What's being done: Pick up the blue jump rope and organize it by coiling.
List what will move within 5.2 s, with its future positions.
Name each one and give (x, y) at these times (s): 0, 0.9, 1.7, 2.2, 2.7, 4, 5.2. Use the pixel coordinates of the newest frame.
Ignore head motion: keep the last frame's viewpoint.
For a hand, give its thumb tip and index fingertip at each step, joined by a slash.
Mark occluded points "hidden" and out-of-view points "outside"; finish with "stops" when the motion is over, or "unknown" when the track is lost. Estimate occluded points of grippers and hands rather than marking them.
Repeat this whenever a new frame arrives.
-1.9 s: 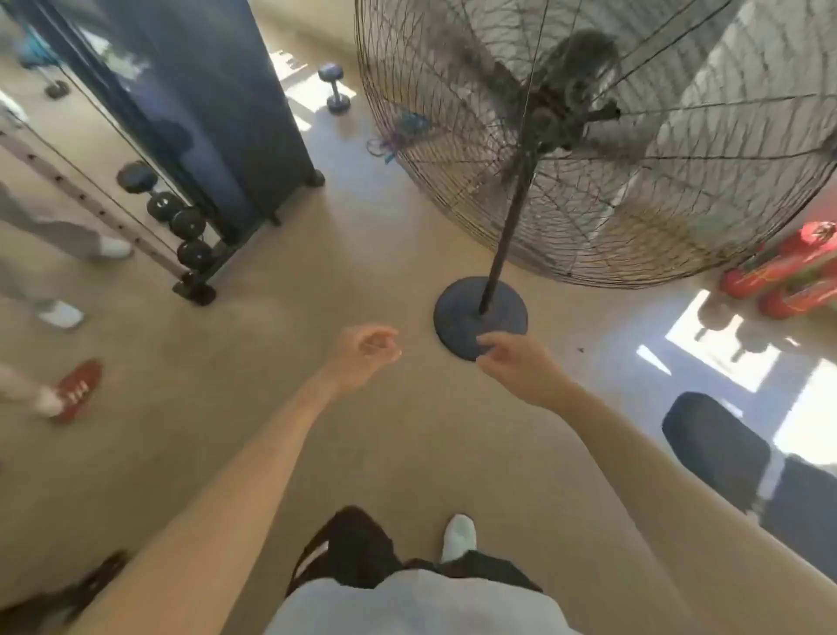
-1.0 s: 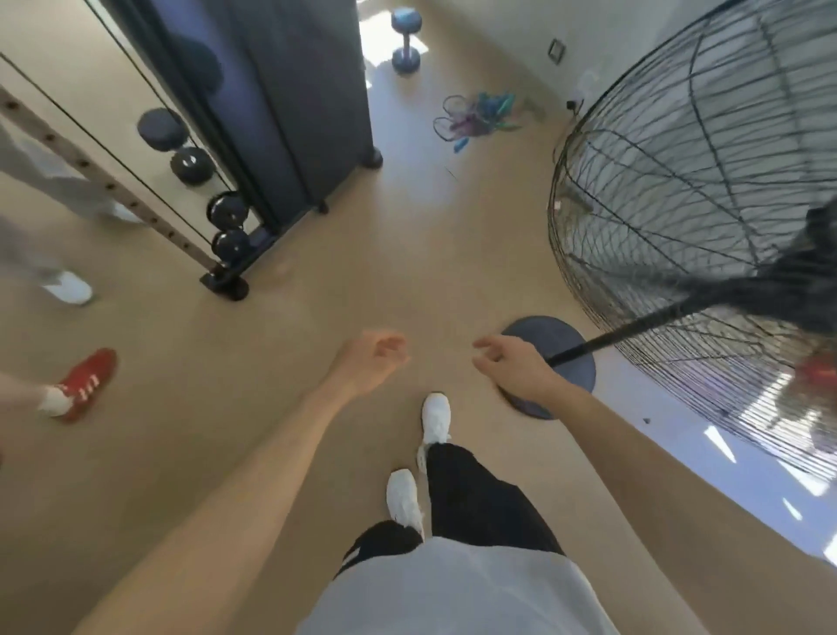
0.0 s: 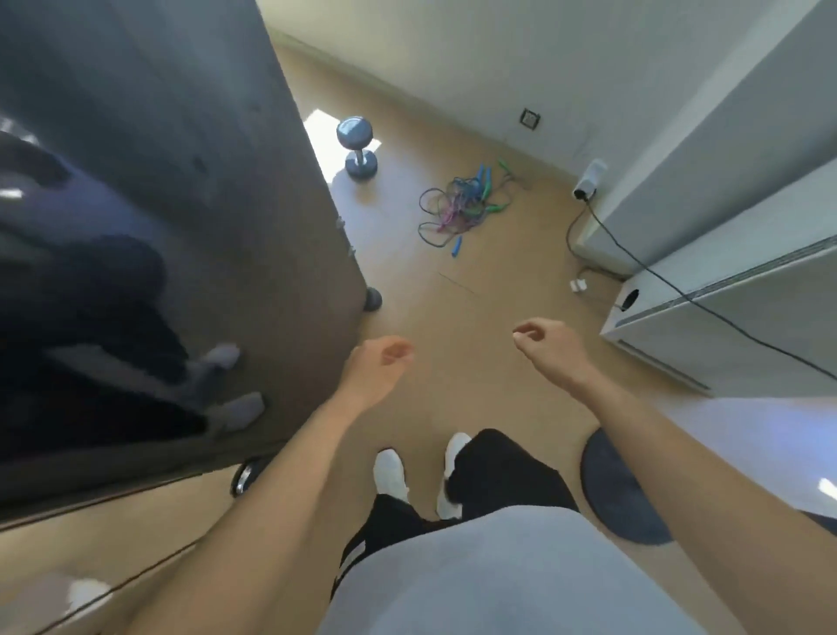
blue jump rope with green handles: (468, 199) (468, 199) (468, 199) (468, 199) (468, 199) (491, 103) (494, 147)
left hand: (411, 356)/(412, 348) (465, 75)/(466, 80) outside (465, 32)/(466, 39) (444, 175)/(448, 174) (489, 79)/(487, 79) (501, 118)/(505, 123)
right hand: (514, 334)/(511, 335) (543, 56)/(538, 63) (545, 16)/(539, 25) (481, 49)/(480, 59) (431, 179)/(438, 187) (477, 112)/(500, 125) (499, 128)/(499, 127)

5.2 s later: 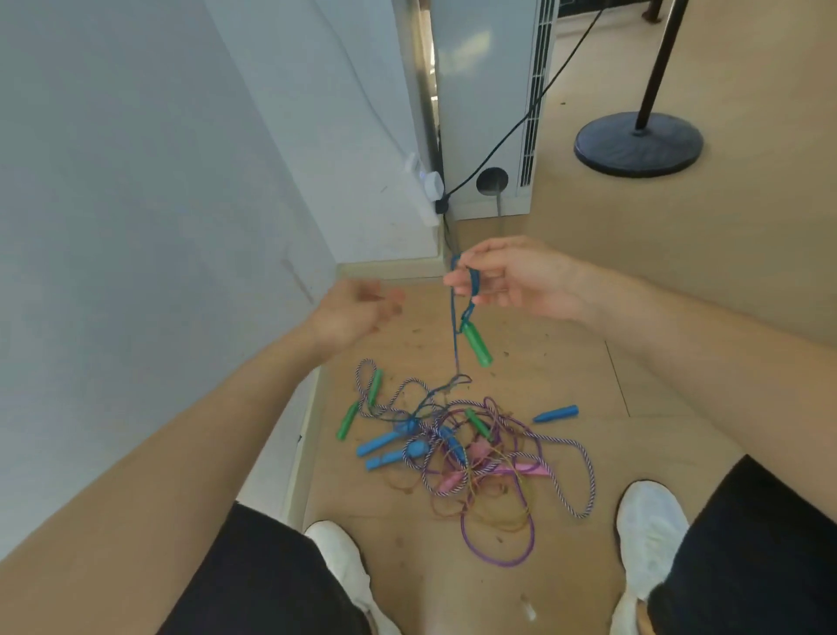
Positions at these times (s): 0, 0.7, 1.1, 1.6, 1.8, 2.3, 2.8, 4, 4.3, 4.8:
blue jump rope with green handles: (464, 308) (475, 330) (439, 317) (441, 314) (446, 319) (442, 301) (466, 310) (449, 282) (446, 309) (428, 315)
left hand: (396, 310)/(404, 297) (445, 289)/(446, 297) (399, 263)/(408, 269) (403, 274)/(417, 282) (394, 283)/(397, 297) (323, 309)/(321, 313) (434, 272)/(434, 296) (386, 289)/(382, 298) (434, 285)/(427, 296) (415, 259)/(410, 280)
right hand: (462, 265)/(462, 264) (477, 276)/(478, 282) (491, 281)/(487, 285) (503, 237)/(497, 248) (490, 223)/(492, 239) (504, 257)/(500, 271) (473, 263)/(482, 280) (515, 202)/(501, 204) (452, 257)/(440, 264) (440, 262)/(438, 279)

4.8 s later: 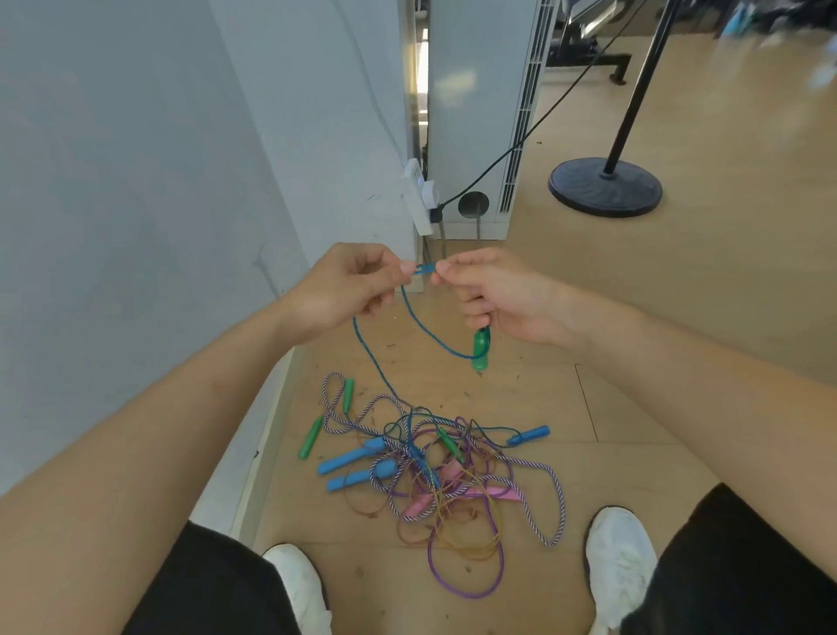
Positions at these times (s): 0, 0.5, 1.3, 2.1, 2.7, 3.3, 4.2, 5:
blue jump rope with green handles: (421, 321) (450, 267) (451, 328) (454, 310) (481, 261) (483, 267) (488, 280) (509, 250)
left hand: (413, 260)/(403, 284) (321, 305)/(320, 306) (410, 319)/(394, 323) (408, 298)/(406, 308) (381, 342)/(385, 350) (352, 324)/(351, 326) (384, 284)/(383, 282) (406, 297)/(417, 306)
right hand: (437, 267)/(434, 283) (557, 223)/(560, 220) (479, 262)/(471, 270) (464, 264)/(476, 292) (544, 220)/(540, 215) (581, 218)/(569, 214) (500, 215)/(492, 230) (573, 203)/(577, 197)

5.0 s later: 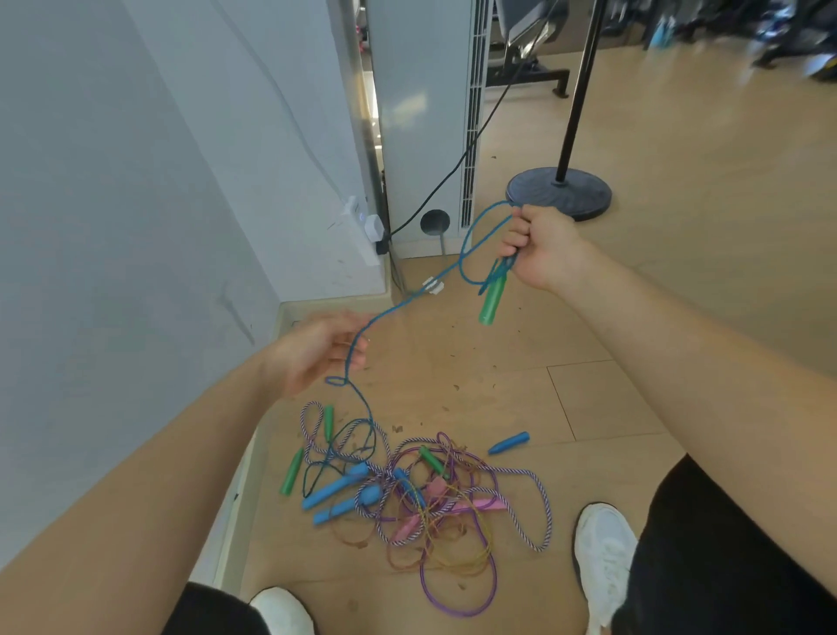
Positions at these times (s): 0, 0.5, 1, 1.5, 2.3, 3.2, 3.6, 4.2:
blue jump rope with green handles: (460, 268) (448, 283) (415, 337) (419, 337) (478, 269) (422, 319) (474, 246) (463, 290)
left hand: (367, 323)/(379, 330) (375, 335)/(376, 339) (378, 305)/(385, 315) (369, 315)/(370, 314) (373, 335)/(373, 338) (372, 281)/(367, 315) (336, 305)/(341, 312) (391, 320)/(389, 328)
right hand: (516, 219)/(516, 214) (478, 226)/(471, 229) (418, 303)/(419, 314) (413, 278)/(426, 307) (511, 213)/(499, 219) (419, 273)/(423, 291) (527, 197)/(526, 203) (457, 245)/(444, 249)

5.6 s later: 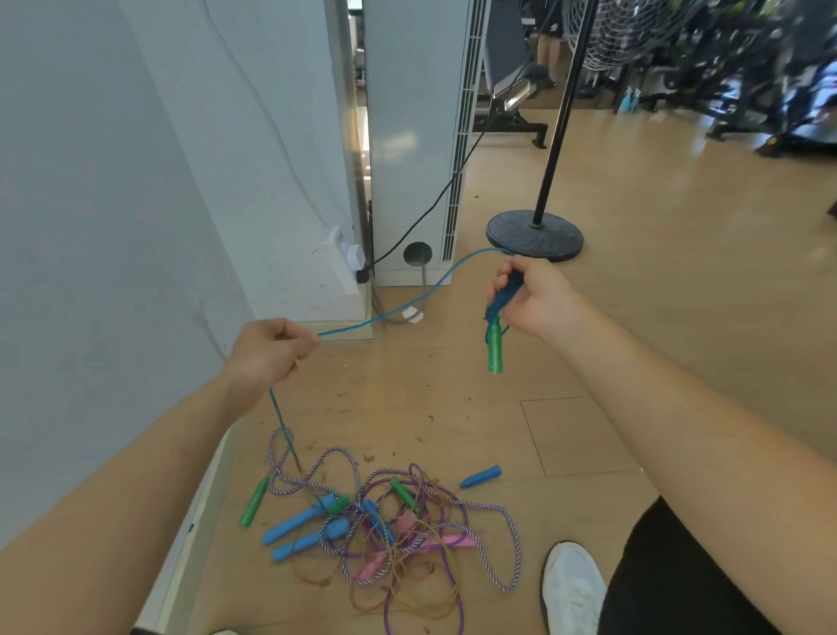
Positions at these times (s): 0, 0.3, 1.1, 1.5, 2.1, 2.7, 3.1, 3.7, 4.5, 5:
blue jump rope with green handles: (487, 299) (442, 315) (408, 365) (436, 292) (481, 298) (393, 340) (410, 326) (411, 361) (387, 353) (381, 351)
left hand: (319, 339)/(315, 344) (374, 347)/(366, 352) (375, 337)/(369, 345) (357, 326)/(359, 337) (361, 337)/(363, 338) (352, 297)/(354, 305) (369, 319)/(371, 323) (407, 343)/(401, 303) (381, 311)/(374, 331) (361, 287)/(350, 310)
right hand: (506, 267)/(506, 265) (437, 285)/(427, 288) (387, 340)/(386, 357) (456, 245)/(457, 260) (486, 256)/(477, 256) (397, 300)/(397, 316) (414, 273)/(417, 292) (395, 327)/(399, 346) (397, 365)/(405, 357) (387, 373)/(361, 369)

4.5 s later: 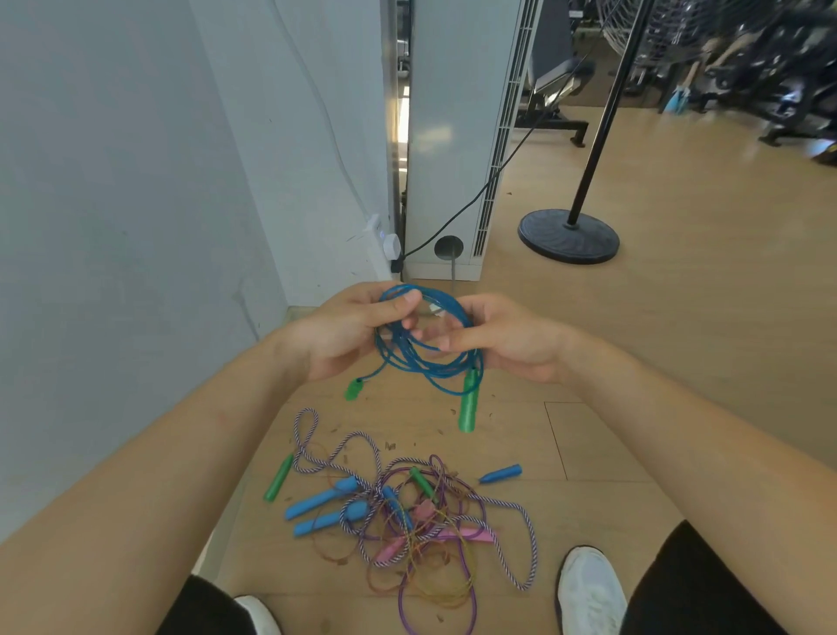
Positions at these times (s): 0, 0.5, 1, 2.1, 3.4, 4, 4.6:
blue jump rope with green handles: (428, 340) (422, 338) (435, 349) (463, 313) (427, 418) (455, 354) (455, 312)
left hand: (426, 298)/(417, 318) (406, 274)/(396, 295) (424, 300)/(421, 323) (401, 307)/(407, 322) (410, 347)/(391, 359) (436, 353)/(438, 358) (442, 366)/(443, 365)
right hand: (437, 353)/(444, 346) (427, 360)/(400, 355) (410, 329)/(394, 359) (462, 327)/(462, 333) (447, 427)/(451, 439) (437, 357)/(432, 375) (452, 305)/(441, 324)

